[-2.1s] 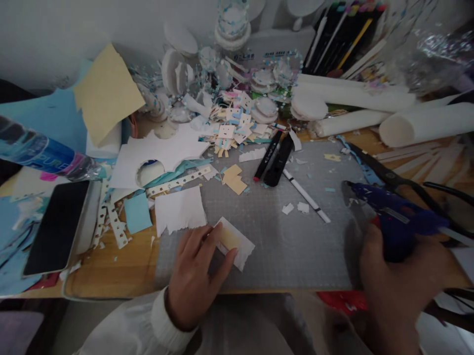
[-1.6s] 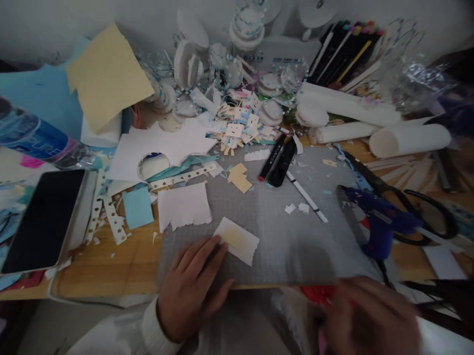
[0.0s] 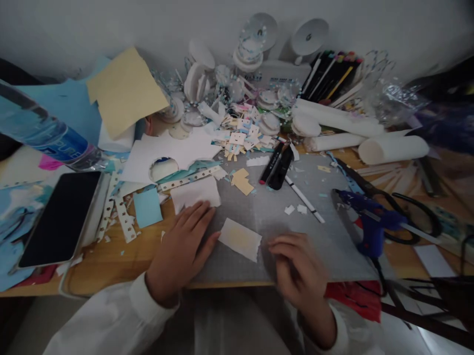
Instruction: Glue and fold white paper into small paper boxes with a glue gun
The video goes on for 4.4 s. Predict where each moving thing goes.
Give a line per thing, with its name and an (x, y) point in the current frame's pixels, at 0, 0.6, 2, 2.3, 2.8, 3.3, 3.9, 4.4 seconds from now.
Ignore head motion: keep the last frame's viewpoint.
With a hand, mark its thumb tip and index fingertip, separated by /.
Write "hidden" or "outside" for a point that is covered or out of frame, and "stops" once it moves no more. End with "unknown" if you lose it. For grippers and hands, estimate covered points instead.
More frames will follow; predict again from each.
blue hot glue gun: (373, 216) (373, 216) (373, 216) (373, 216) (373, 216) (381, 229) (396, 251) (298, 251)
torn white paper rectangle: (195, 194) (204, 198) (220, 180) stops
left hand: (216, 234)/(218, 211) (219, 246)/(223, 222) (231, 276)/(238, 247) (228, 273)/(240, 242) (225, 273)/(236, 245) (243, 284)/(243, 252) (230, 279)/(237, 256) (230, 279)/(236, 249)
right hand: (282, 256)/(269, 254) (267, 261)/(253, 256) (259, 263)/(242, 243) (255, 266)/(240, 239) (281, 272)/(268, 249) unknown

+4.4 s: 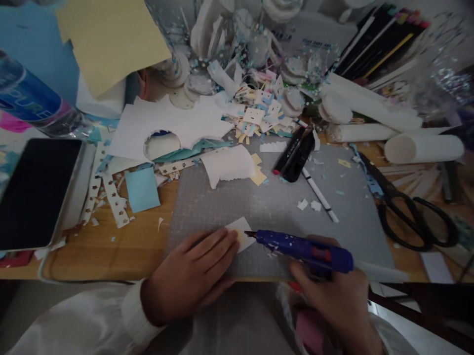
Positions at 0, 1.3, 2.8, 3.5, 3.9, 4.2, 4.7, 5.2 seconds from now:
blue hot glue gun: (311, 252) (302, 246) (371, 211) (361, 212) stops
small white paper with yellow patch: (237, 237) (237, 237) (236, 239) (252, 229) (246, 206) (241, 209) (245, 221) (241, 224)
left hand: (234, 276)/(242, 244) (233, 272)/(238, 246) (225, 248)/(224, 235) (252, 238)/(243, 222) (248, 211)/(239, 208) (238, 209)/(233, 208) (244, 220)/(230, 226) (243, 222)/(228, 228)
right hand: (296, 253)/(301, 242) (289, 243)/(294, 236) (356, 226)/(371, 213) (276, 252)/(280, 214) (250, 213)/(255, 203) (271, 183)/(250, 200) (256, 196)/(249, 220) (258, 198)/(260, 225)

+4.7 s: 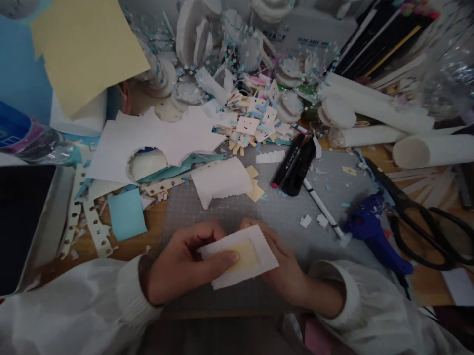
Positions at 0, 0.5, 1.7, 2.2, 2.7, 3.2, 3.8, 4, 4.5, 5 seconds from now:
small white paper with yellow patch: (240, 256) (235, 260) (228, 257) (221, 251) (219, 248) (230, 253) (240, 247) (240, 251) (236, 257) (243, 264)
left hand: (238, 255)/(223, 261) (237, 257)/(221, 263) (235, 248)/(230, 254) (234, 248)/(231, 254) (231, 245)/(228, 249) (236, 247)/(234, 248) (227, 235)/(226, 237) (225, 233)/(222, 236) (229, 238)/(226, 242) (235, 250)/(229, 262)
right hand: (251, 226)/(245, 251) (253, 232)/(257, 259) (244, 246)/(250, 262) (237, 256)/(247, 264) (237, 253)/(242, 257) (240, 244)/(240, 246) (238, 239)/(238, 234) (237, 240)/(242, 239) (236, 243)/(242, 243) (239, 238)/(243, 245)

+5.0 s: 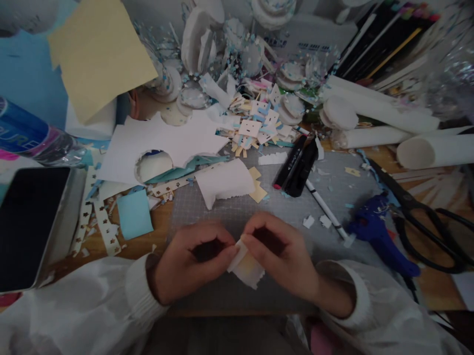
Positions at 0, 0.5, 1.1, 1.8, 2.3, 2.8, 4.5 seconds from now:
small white paper with yellow patch: (247, 262) (245, 247) (252, 247) (245, 262) (237, 254) (253, 264) (241, 261)
left hand: (239, 249)/(233, 260) (236, 241)/(232, 253) (224, 224)/(233, 251) (236, 246)/(230, 255) (236, 246)/(230, 256) (225, 252)/(221, 262) (228, 293)/(233, 263)
right hand: (243, 237)/(247, 244) (247, 231)/(251, 235) (253, 223)/(258, 230) (241, 240)/(244, 243) (244, 249)/(235, 248) (256, 250)/(259, 245) unknown

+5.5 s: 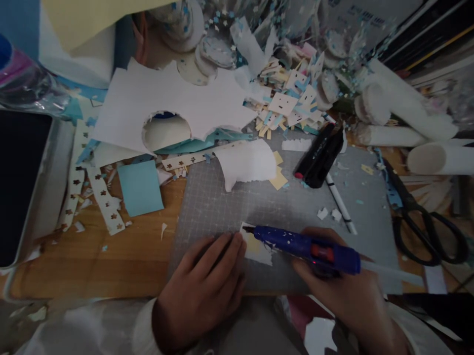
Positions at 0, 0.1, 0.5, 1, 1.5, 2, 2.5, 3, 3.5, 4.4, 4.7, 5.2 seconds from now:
blue hot glue gun: (311, 250) (311, 251) (320, 255) (335, 263) (402, 222) (371, 214) stops
small white paper with yellow patch: (255, 244) (255, 244) (255, 244) (256, 245) (259, 251) (266, 259) (291, 281) (270, 255) (265, 255) (262, 262) (265, 258) (273, 258)
left hand: (244, 271)/(248, 247) (244, 272)/(248, 248) (244, 270)/(248, 245) (244, 272)/(249, 247) (242, 266)/(241, 242) (252, 253)/(256, 248) (301, 264)/(272, 246) (280, 236)/(262, 232) (271, 231)/(260, 242) (268, 245)/(263, 255) (269, 244)/(265, 254) (269, 247)/(278, 258)
right hand: (299, 251)/(300, 237) (300, 251)/(301, 237) (307, 254)/(309, 240) (322, 263)/(323, 248) (380, 237)/(406, 220) (430, 282)/(451, 271) (344, 233)/(324, 252) (287, 226)/(285, 243) (287, 233)/(283, 249) (284, 249)/(279, 248) (278, 246)/(275, 247) (273, 243)/(277, 248)

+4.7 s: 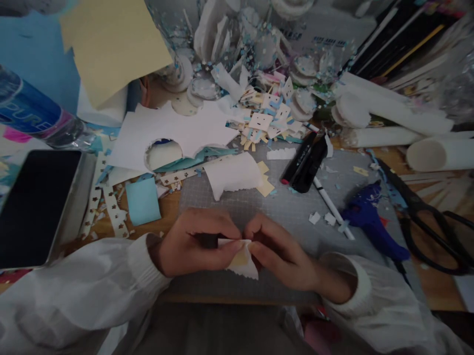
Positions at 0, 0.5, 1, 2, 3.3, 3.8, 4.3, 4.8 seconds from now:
small white paper with yellow patch: (240, 257) (248, 258) (246, 255) (241, 231) (240, 257) (244, 265) (240, 257) (238, 249)
left hand: (244, 244)/(241, 254) (244, 247)/(252, 258) (243, 236)/(253, 248) (236, 211)/(239, 221) (247, 235)/(244, 246) (248, 239)/(243, 255) (246, 232)/(242, 245) (239, 228)/(240, 236)
right hand: (250, 245)/(252, 248) (249, 244)/(255, 249) (256, 242)/(262, 262) (249, 237)/(258, 228) (247, 240)/(259, 253) (245, 246)/(257, 255) (244, 251)/(260, 263) (248, 246)/(258, 255)

